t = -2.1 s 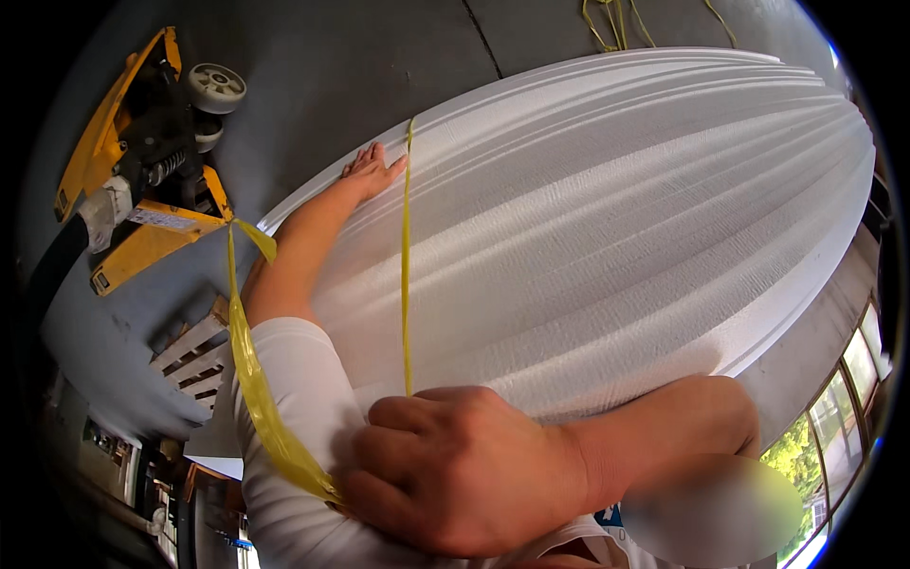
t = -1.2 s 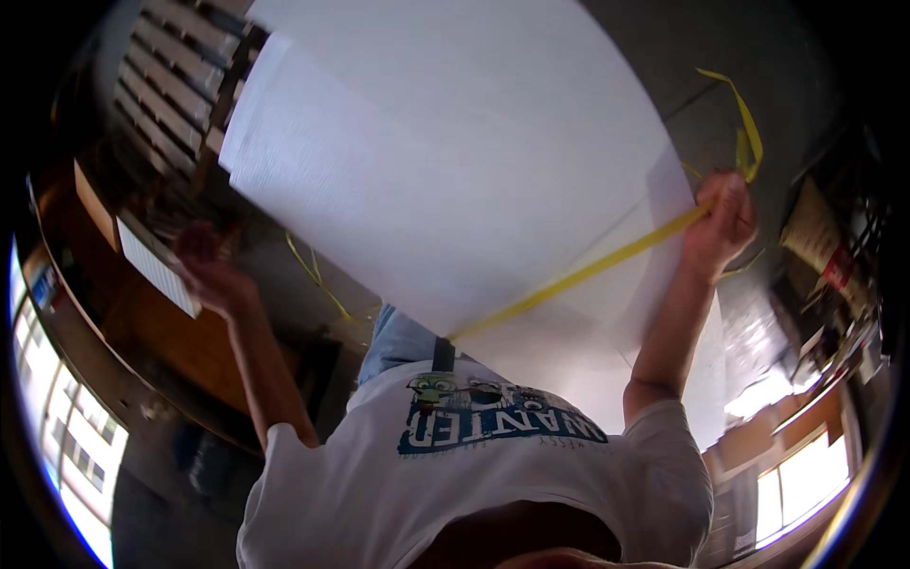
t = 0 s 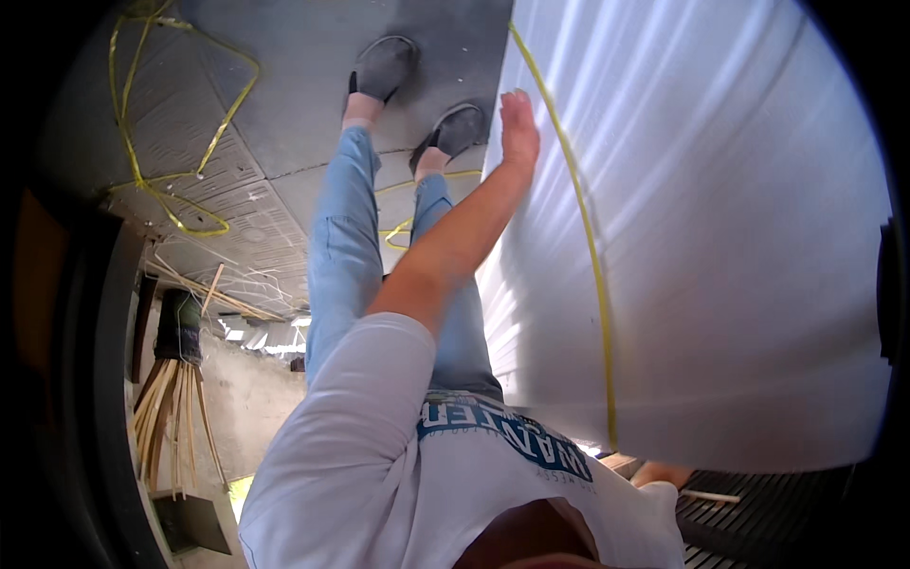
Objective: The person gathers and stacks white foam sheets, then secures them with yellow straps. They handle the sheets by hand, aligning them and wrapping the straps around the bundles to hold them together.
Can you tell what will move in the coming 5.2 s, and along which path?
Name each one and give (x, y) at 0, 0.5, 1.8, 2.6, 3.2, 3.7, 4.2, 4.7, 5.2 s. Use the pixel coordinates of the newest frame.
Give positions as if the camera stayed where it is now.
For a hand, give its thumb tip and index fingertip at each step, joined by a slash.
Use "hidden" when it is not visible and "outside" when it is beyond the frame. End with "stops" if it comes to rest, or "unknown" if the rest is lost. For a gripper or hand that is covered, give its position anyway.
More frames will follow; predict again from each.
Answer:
yellow plastic strap: (594, 256) (652, 325) (736, 376) (743, 404) (724, 345) (724, 358) (716, 402) (736, 370) (734, 375)
left hand: (502, 96)/(500, 102) (477, 126)/(476, 123) (739, 341)/(742, 346) (743, 358)/(747, 361) (716, 390)/(723, 385) (715, 399)/(724, 391) (754, 355)/(755, 357) (762, 359)/(767, 350) (776, 353)/(779, 336)
right hand: (774, 349)/(765, 354) (764, 336)/(754, 344) (752, 363)/(762, 363) (711, 214)/(676, 178) (622, 112)/(599, 99) (619, 127)/(607, 127) (747, 338)/(750, 335) (754, 365)/(753, 354) (763, 364)/(759, 361)

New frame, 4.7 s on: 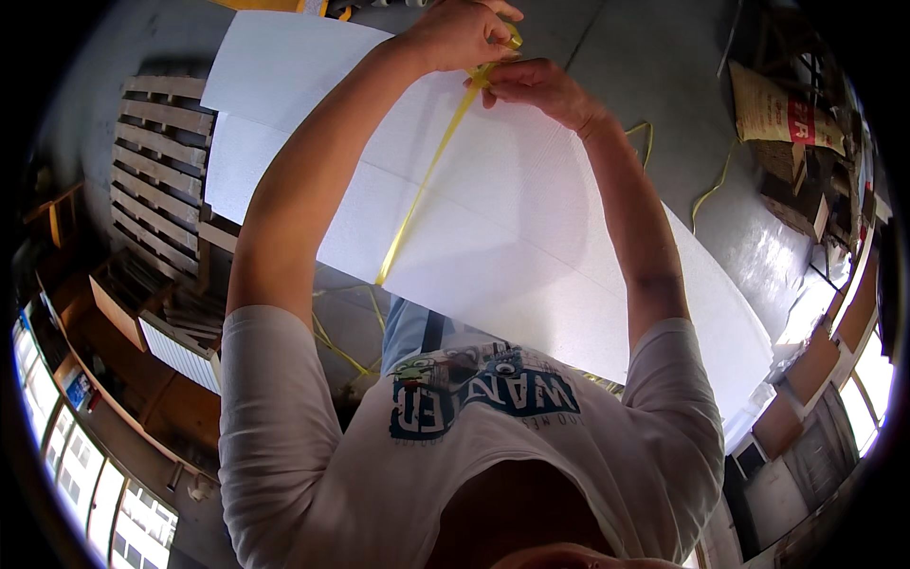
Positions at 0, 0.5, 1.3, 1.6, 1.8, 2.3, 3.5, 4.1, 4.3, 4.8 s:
yellow plastic strap: (444, 149) (451, 149) (438, 162) (458, 150) (443, 153) (449, 167) (422, 221) (476, 151) (493, 130) (465, 145)
left hand: (513, 52)/(501, 47) (512, 21)/(484, 33) (501, 53)/(487, 46) (461, 52)/(459, 52) (483, 82)/(493, 84) (486, 101)/(477, 102) (521, 105)/(501, 127) (497, 135)/(485, 147) (491, 141)/(480, 154) (541, 45)/(532, 44)
right hand: (490, 86)/(482, 90) (498, 61)/(486, 78) (508, 58)/(492, 67) (521, 75)/(506, 76) (508, 77)/(502, 74) (502, 60)/(498, 61) (484, 70)/(487, 81) (491, 45)/(486, 54) (509, 43)/(504, 50) (504, 80)/(497, 83)

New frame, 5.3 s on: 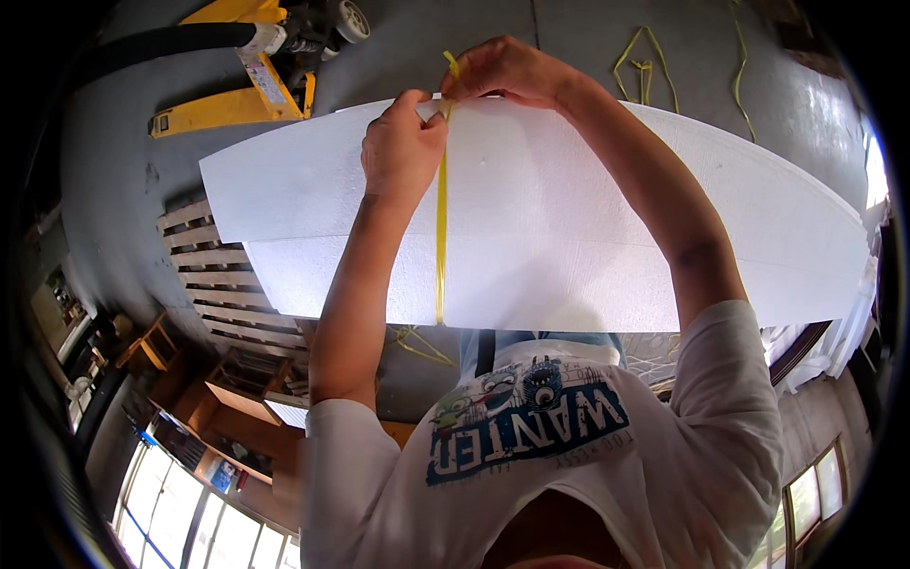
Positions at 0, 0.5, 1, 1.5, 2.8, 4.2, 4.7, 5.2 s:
left hand: (435, 111)/(427, 101) (408, 94)/(419, 75) (425, 79)/(424, 74) (410, 71)/(414, 72) (777, 275)/(798, 256) (771, 265)/(798, 261) (772, 272)/(800, 267) (775, 283)/(798, 265)
right hand: (452, 92)/(444, 91) (436, 84)/(434, 74) (437, 79)/(439, 77) (468, 138)/(462, 140) (611, 407)/(609, 401) (673, 425)/(669, 423) (730, 409)/(727, 405) (727, 340)/(724, 336)

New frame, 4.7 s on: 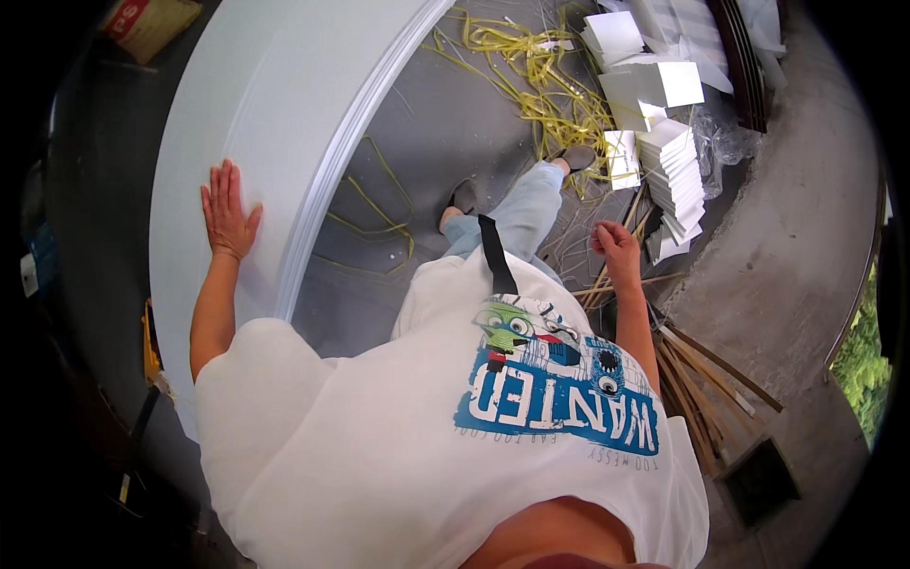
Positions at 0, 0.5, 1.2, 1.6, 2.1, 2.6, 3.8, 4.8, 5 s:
yellow plastic strap: (125, 342) (125, 342) (469, 93) (501, 86) outside outside outside outside outside
right hand: (599, 231)/(594, 228) (502, 169)/(502, 168) (471, 96)/(473, 96) (549, 123)/(555, 132) (659, 5)/(670, 31) unknown

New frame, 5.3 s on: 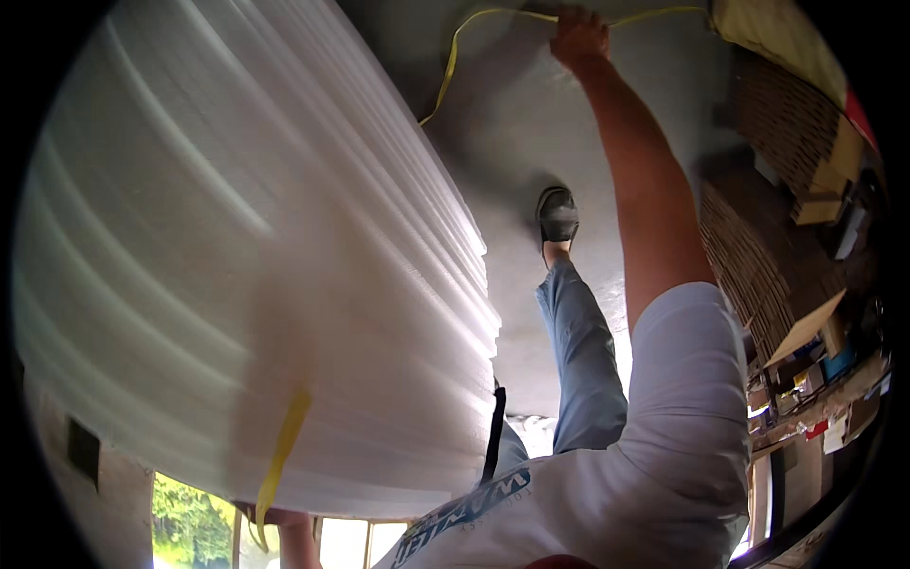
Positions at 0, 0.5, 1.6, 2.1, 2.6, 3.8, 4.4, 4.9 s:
yellow plastic strap: (270, 491) (302, 484) (300, 491) (253, 544) (274, 502) (366, 531) (290, 402) (290, 450)
left hand: (275, 472)/(208, 467) (262, 487)/(209, 469) (287, 506)/(289, 488) (277, 557)/(310, 552) outside (331, 546)/(329, 539) (485, 555)/(474, 524) outside
right hand: (552, 25)/(559, 6) (531, 213)/(539, 208) (328, 513)/(344, 495) (272, 557)/(288, 547) (342, 479)/(340, 460) (401, 520)/(415, 517) (458, 283)/(443, 296) outside/(517, 554)

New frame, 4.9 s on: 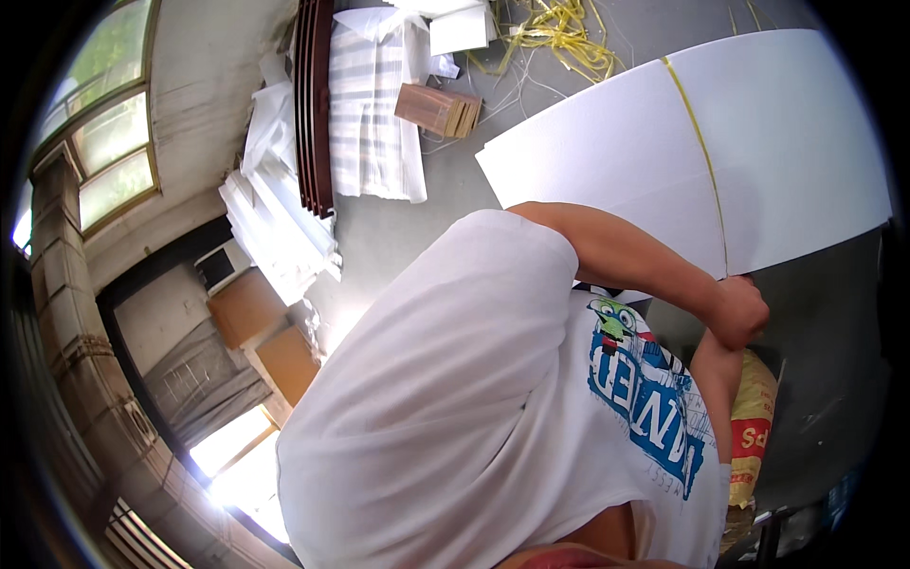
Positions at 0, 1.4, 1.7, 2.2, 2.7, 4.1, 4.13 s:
yellow plastic strap: (711, 178) (686, 143) (690, 145) (680, 116) (688, 160) stops
left hand: (748, 334)/(739, 328) (717, 244)/(711, 229) (714, 243)/(709, 230) (763, 324)/(780, 325) (719, 251)/(729, 252) (725, 231)/(736, 239) (725, 232)/(736, 240)
right hand: (724, 319)/(722, 327) (717, 257)/(712, 258) (729, 266)/(729, 262) (727, 254)/(716, 246) (715, 263)/(719, 262) (708, 273)/(708, 276) (706, 276)/(705, 278)

